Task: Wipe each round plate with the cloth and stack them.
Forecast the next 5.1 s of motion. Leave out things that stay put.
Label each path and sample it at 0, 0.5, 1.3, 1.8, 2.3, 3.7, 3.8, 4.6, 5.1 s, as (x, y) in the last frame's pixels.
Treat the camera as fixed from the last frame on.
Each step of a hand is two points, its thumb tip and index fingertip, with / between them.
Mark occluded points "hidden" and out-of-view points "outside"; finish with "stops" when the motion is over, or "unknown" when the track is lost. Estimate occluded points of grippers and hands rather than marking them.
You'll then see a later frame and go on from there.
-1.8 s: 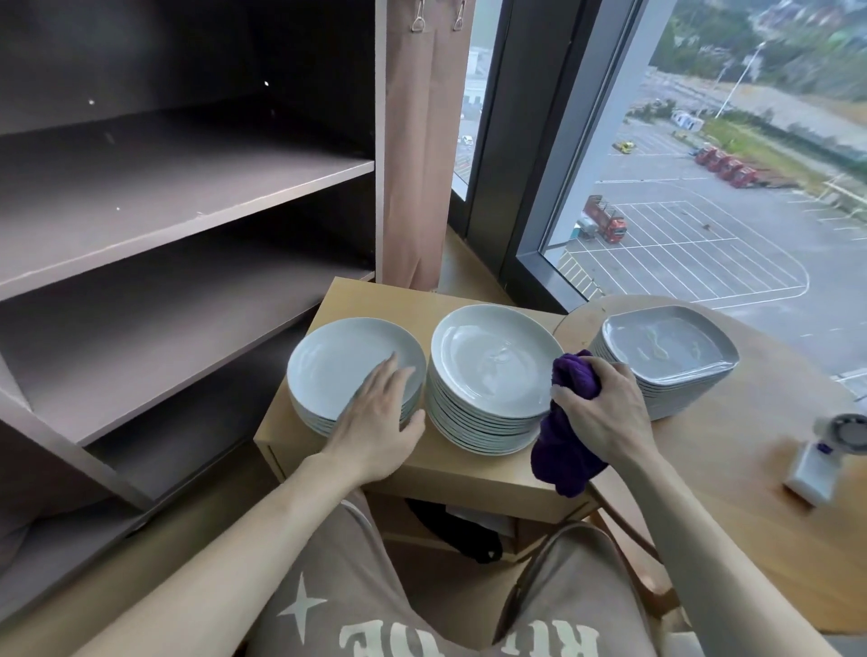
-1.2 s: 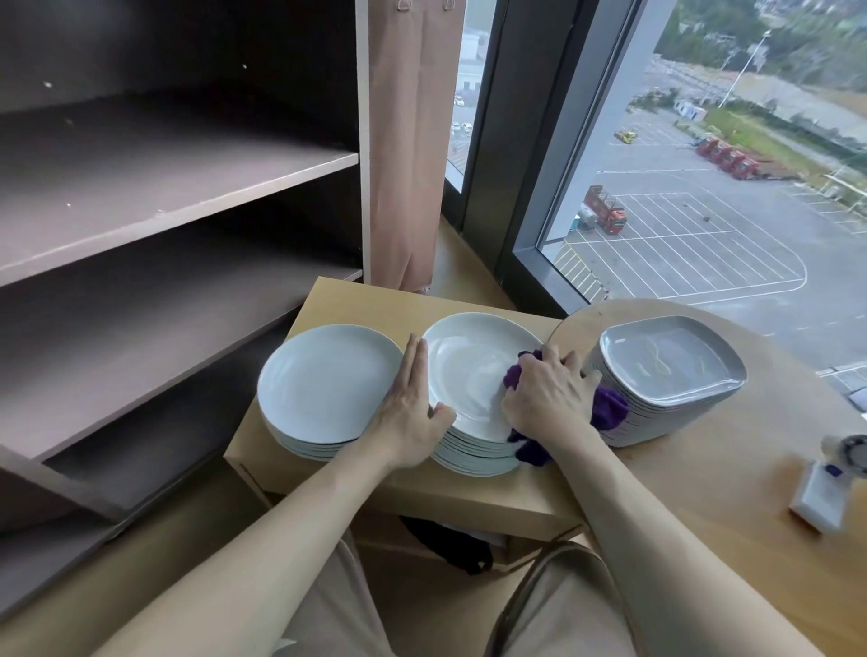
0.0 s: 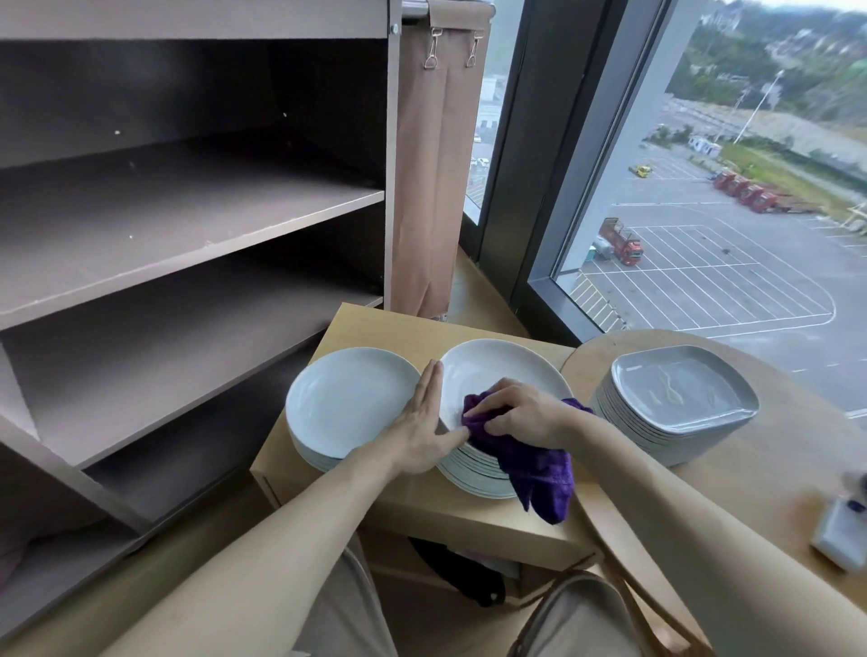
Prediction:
purple cloth: (531, 454) (565, 417) (499, 424) (533, 455) (548, 399) (566, 431) (564, 425) (493, 410) (527, 446)
left hand: (469, 430)/(440, 361) (464, 428)/(437, 360) (486, 407)/(442, 355) (474, 419)/(437, 360) (467, 430)/(438, 363) (458, 419)/(437, 363) (457, 419)/(438, 363) (468, 394)/(441, 359) (457, 412)/(437, 361)
right hand: (489, 422)/(466, 421) (518, 391)/(516, 372) (461, 394)/(443, 386) (496, 424)/(483, 414) (512, 370)/(519, 350) (530, 407)/(524, 390) (524, 397)/(526, 384) (478, 382)/(452, 390) (493, 433)/(492, 406)

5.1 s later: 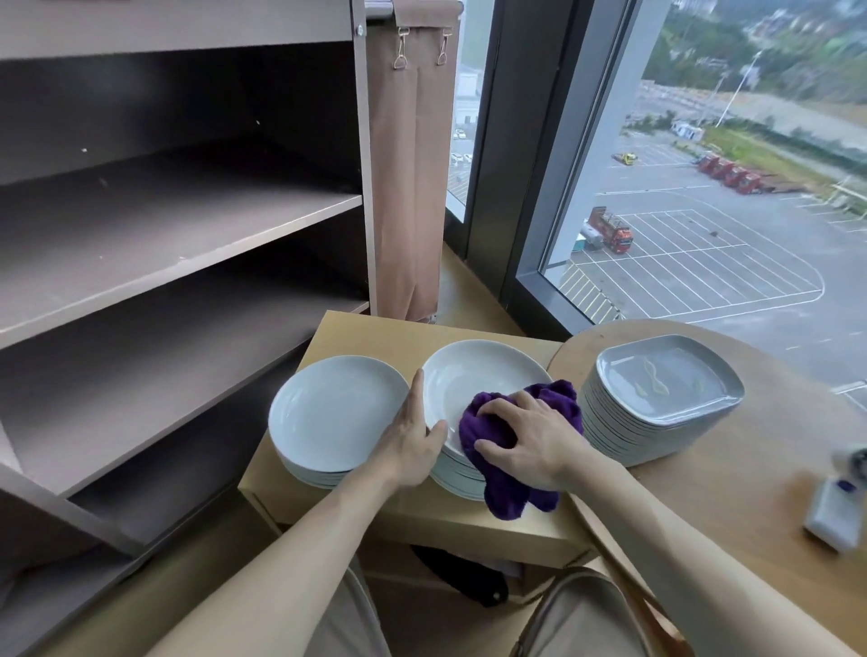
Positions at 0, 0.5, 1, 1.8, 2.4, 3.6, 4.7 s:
purple cloth: (515, 447) (538, 413) (527, 432) (529, 442) (553, 467) (509, 503) (507, 473)
round white plate: (485, 397) (485, 397) (485, 397) (485, 397) (493, 402) (449, 401) (335, 410)
left hand: (443, 417)/(420, 366) (439, 416)/(419, 367) (441, 416)/(417, 367) (480, 452)/(474, 417) (463, 449)/(454, 456) (393, 429)/(390, 440) (314, 476)/(318, 473)
right hand: (479, 437)/(479, 409) (485, 401)/(503, 379) (482, 429)/(487, 397) (500, 465)/(535, 400) (528, 492)/(562, 426) (491, 538)/(505, 457) (485, 472)/(504, 407)

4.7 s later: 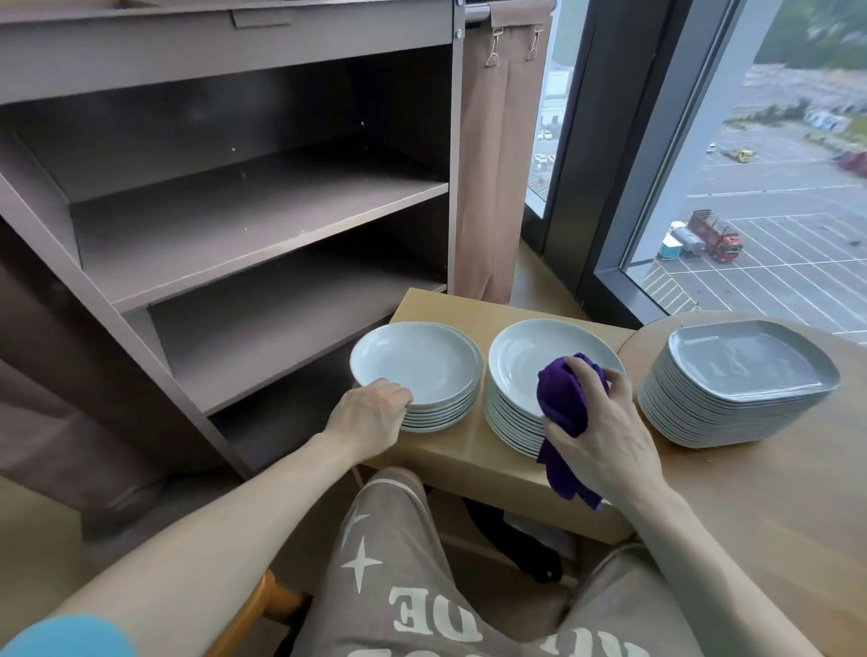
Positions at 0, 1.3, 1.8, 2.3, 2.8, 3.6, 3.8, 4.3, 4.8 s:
purple cloth: (566, 423) (593, 371) (550, 370) (553, 409) (626, 391) (542, 369) (544, 375) (596, 414) (608, 362)
left hand: (395, 412)/(399, 410) (513, 386)/(491, 336) stops
right hand: (546, 420)/(568, 364) (553, 357)/(565, 344) (513, 356)/(507, 338) (525, 382)/(507, 373) (586, 381)/(585, 366) (516, 361)/(505, 333) (521, 375)/(498, 349) (564, 391)/(540, 389) (574, 360)/(566, 347)

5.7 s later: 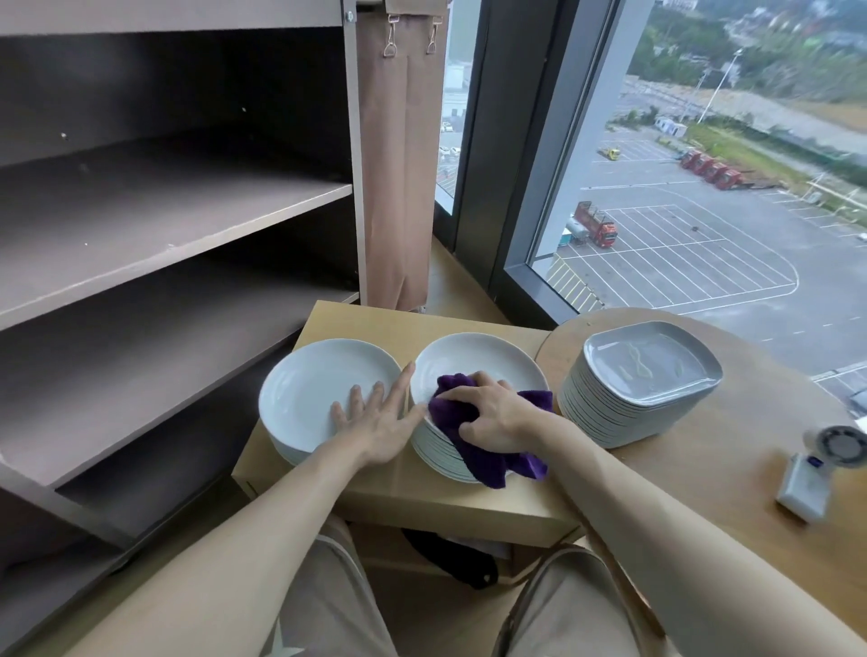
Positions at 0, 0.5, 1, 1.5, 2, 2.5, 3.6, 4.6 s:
purple cloth: (485, 431) (543, 405) (512, 380) (475, 394) (521, 427) (533, 398) (528, 439) (531, 444)
left hand: (423, 397)/(410, 360) (420, 397)/(410, 358) (420, 397)/(408, 358) (421, 396)/(410, 359) (419, 397)/(412, 358) (418, 396)/(410, 357) (424, 401)/(413, 362) (446, 430)/(451, 442)
right hand: (464, 422)/(439, 397) (513, 399)/(506, 375) (483, 369)/(480, 345) (436, 399)/(425, 369) (492, 425)/(481, 398) (491, 404)/(497, 380) (514, 440)/(521, 398) (515, 446)/(529, 403)

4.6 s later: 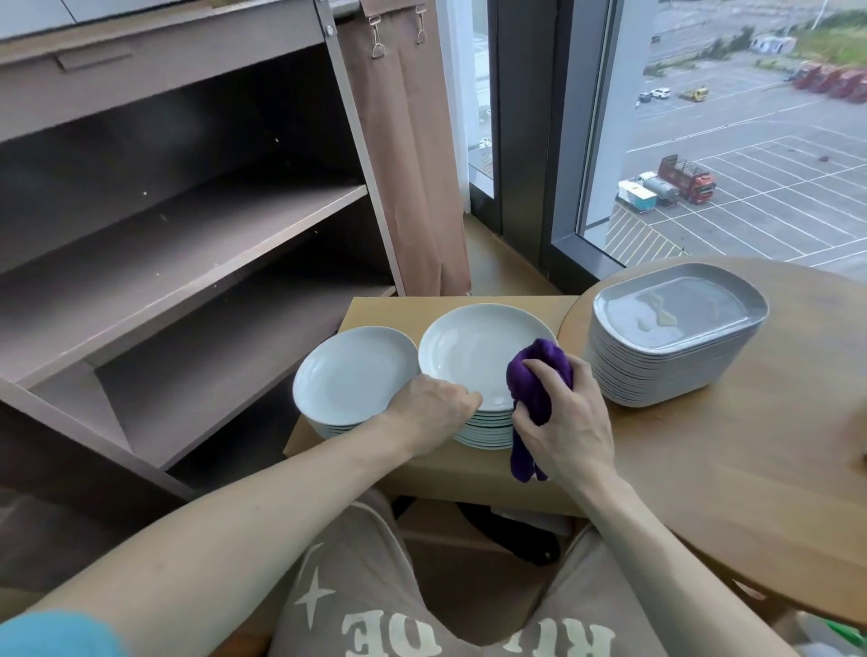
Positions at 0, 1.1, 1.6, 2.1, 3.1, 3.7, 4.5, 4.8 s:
purple cloth: (534, 404) (510, 421) (509, 421) (510, 423) (510, 422) (507, 423) (473, 410) (481, 366)
round white plate: (486, 356) (423, 359) (391, 374) (384, 379) (357, 372) stops
left hand: (448, 396)/(453, 408) (353, 382)/(359, 398) (314, 424)/(337, 430) (316, 450)/(344, 442) (322, 431)/(340, 424) (405, 428)/(411, 376) (433, 407)/(419, 357) (435, 410)/(416, 356)
right hand: (518, 407)/(528, 363) (497, 427)/(502, 382) (496, 426)/(501, 382) (495, 428)/(503, 380) (496, 427)/(503, 380) (494, 423)/(496, 379) (454, 380)/(445, 370) (438, 351)/(447, 331)

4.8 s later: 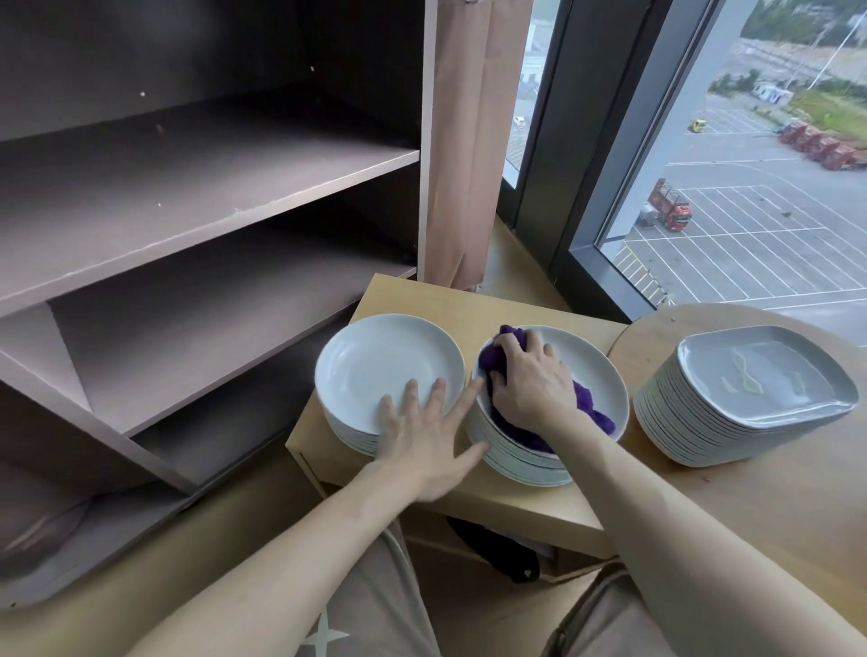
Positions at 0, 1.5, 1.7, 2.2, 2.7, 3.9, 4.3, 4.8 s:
purple cloth: (536, 393) (535, 415) (536, 390) (618, 393) (583, 472) (559, 385) (615, 422) (578, 449)
right hand: (491, 366)/(501, 344) (486, 382)/(491, 358) (490, 365)/(500, 344) (573, 370)/(573, 360) (557, 431)/(547, 423) (520, 357)/(526, 344) (572, 394)/(578, 377) (557, 431)/(568, 407)

